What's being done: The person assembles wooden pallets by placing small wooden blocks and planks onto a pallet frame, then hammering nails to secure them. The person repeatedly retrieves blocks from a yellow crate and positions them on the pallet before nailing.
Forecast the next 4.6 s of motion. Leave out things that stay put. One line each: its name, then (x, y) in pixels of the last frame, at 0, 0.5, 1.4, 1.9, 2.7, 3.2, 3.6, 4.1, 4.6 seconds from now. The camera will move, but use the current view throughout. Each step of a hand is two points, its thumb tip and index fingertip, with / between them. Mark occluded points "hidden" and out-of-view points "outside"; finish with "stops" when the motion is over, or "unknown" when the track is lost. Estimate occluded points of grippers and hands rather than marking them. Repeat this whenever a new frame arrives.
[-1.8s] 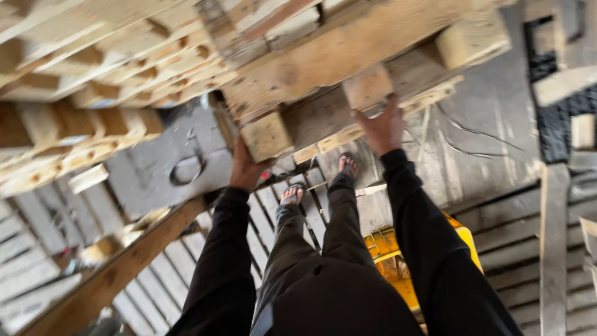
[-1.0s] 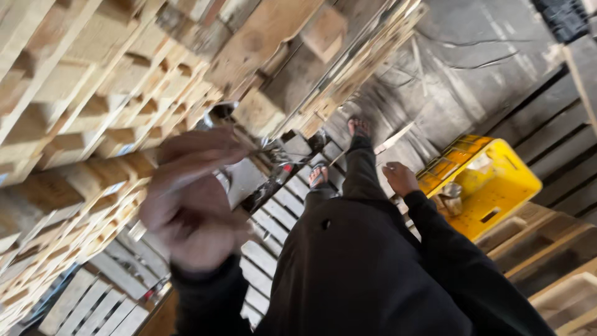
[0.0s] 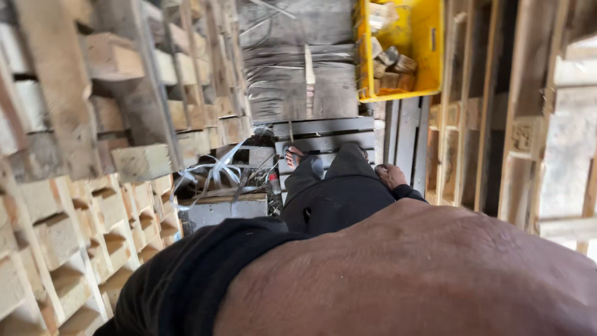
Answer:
pale wooden block: hidden (383, 88) (383, 88) (376, 92) (381, 85) (427, 5) outside outside outside
grey-brown wooden block: hidden (396, 85) (396, 85) (396, 85) (398, 83) (464, 18) outside outside outside
reddish wooden block: hidden (416, 84) (416, 84) (408, 92) (412, 85) (489, 37) outside outside outside
left hand: outside (472, 130)/(461, 113) (388, 99)/(384, 85) (388, 83)/(363, 93) (382, 79)/(364, 84) (430, 21)/(427, 8) outside outside outside
right hand: (371, 162)/(375, 161) (400, 183)/(399, 184) (424, 128)/(418, 130) (411, 86)/(419, 90) (409, 81)/(413, 82) (473, 52)/(489, 58) outside outside outside

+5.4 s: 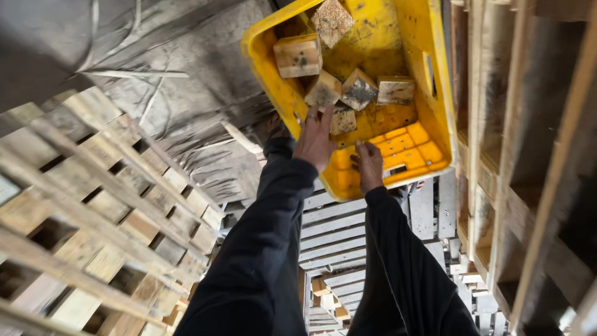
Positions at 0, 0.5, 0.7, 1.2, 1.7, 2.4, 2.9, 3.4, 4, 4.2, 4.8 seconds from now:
speckled wooden block: (342, 121) (342, 121) (342, 121) (335, 130) (375, 178) (536, 293) outside outside outside outside outside
light wooden block: (323, 91) (322, 93) (324, 93) (327, 99) (369, 143) outside outside outside outside outside outside
dark-stained wooden block: (358, 90) (354, 96) (375, 140) (352, 136) (396, 185) outside outside outside outside outside outside
left hand: (338, 137)/(337, 86) (338, 105)/(336, 68) (341, 103)/(334, 65) (354, 83)/(332, 68) (385, 177)/(367, 127) unknown
right hand: (355, 125)/(364, 126) (346, 89)/(373, 81) (370, 135)/(392, 132) (337, 124)/(358, 115) (386, 194)/(408, 174) outside outside outside outside outside outside

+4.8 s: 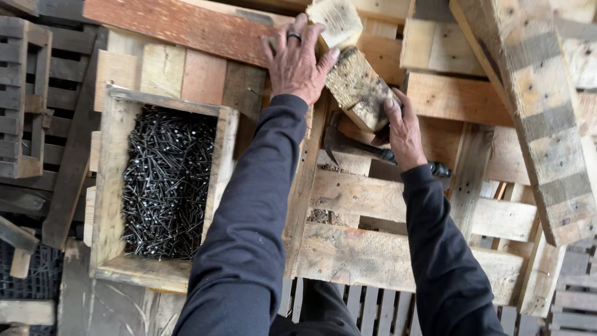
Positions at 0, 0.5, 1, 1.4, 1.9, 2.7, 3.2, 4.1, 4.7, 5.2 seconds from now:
speckled wooden block: (351, 77) (322, 73) hidden hidden hidden hidden hidden hidden hidden hidden
dark-stained wooden block: (373, 107) (344, 104) hidden hidden hidden hidden hidden hidden hidden hidden
streaked wooden block: (226, 224) (226, 224) (226, 224) (226, 224) (226, 224) (226, 224) (226, 224) (238, 231) (191, 240) hidden
large wooden block with nail marks: (183, 259) (183, 259) (183, 259) (188, 251) (228, 246) (250, 245) (238, 234) (259, 238) (221, 184) (212, 194)
left hand: (337, 48)/(319, 24) (276, 263)/(285, 253) (215, 290)/(206, 284) (176, 265)/(154, 252) (199, 253)/(203, 247) (206, 243)/(172, 242) (203, 234)/(175, 241) (253, 228)/(241, 220) (185, 236)/(188, 230) (164, 211)/(158, 213)
right hand: (394, 103)/(394, 93) (294, 274)/(289, 260) (234, 296)/(239, 293) (202, 275)/(207, 275) (213, 241)/(219, 239) (226, 259)/(229, 234) (210, 245)/(218, 225) (239, 252)/(238, 225) (204, 207)/(210, 180) (190, 210)/(191, 192)

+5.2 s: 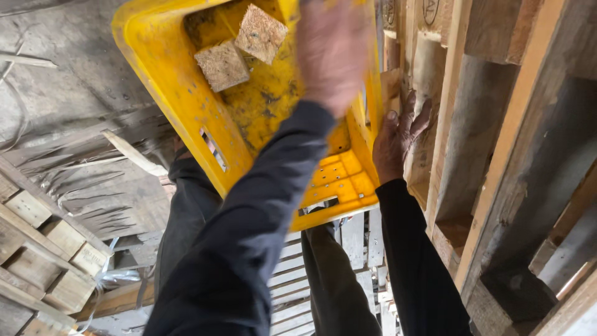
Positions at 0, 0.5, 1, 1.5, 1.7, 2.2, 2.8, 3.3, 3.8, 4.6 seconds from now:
chipboard block: (261, 34) (261, 34) (250, 71) (336, 247) outside outside outside outside outside hidden
pale chipboard block: (222, 65) (227, 63) (267, 163) (272, 284) outside outside outside outside hidden hidden
left hand: (360, 14)/outside (239, 73)/(221, 22) (276, 191)/(258, 138) (259, 296)/(265, 201) outside outside outside outside outside outside
right hand: (390, 93)/(417, 68) (361, 99)/(387, 73) (227, 81)/(253, 16) (345, 239)/(344, 214) outside/(343, 298) outside outside outside outside outside

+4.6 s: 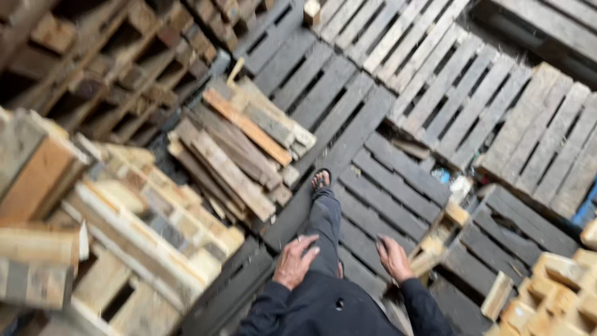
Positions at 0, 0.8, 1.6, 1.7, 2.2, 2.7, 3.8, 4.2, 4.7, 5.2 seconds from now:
yellowish wooden block: hidden outside outside outside outside outside outside outside (369, 7) (359, 115)
left hand: (317, 246)/(316, 234) (367, 77)/(363, 72) outside outside outside outside outside outside (390, 13)/(374, 33) (386, 120)/(372, 132)
right hand: (373, 242)/(372, 233) (392, 100)/(392, 97) outside outside outside outside outside outside outside/(346, 9) (371, 99)/(339, 123)

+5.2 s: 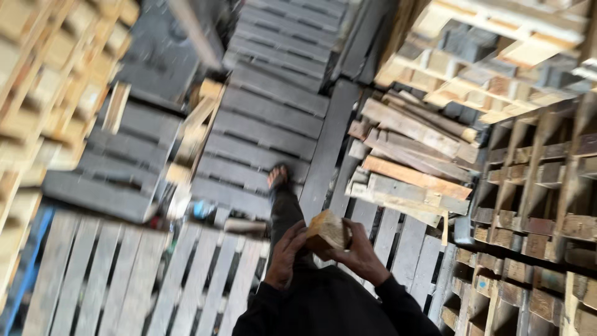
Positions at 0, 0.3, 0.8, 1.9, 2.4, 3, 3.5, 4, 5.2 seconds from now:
yellowish wooden block: (327, 233) (323, 130) (419, 28) outside (431, 23) (426, 23) (434, 8) (424, 20) outside
left hand: (303, 235)/(305, 222) (292, 131)/(297, 125) (331, 56)/(327, 63) outside outside outside outside outside outside
right hand: (328, 251)/(343, 217) (323, 150)/(346, 135) (409, 37)/(433, 49) outside (400, 33)/(444, 40) (402, 37)/(440, 45) (401, 22)/(443, 27) (398, 37)/(433, 42) outside

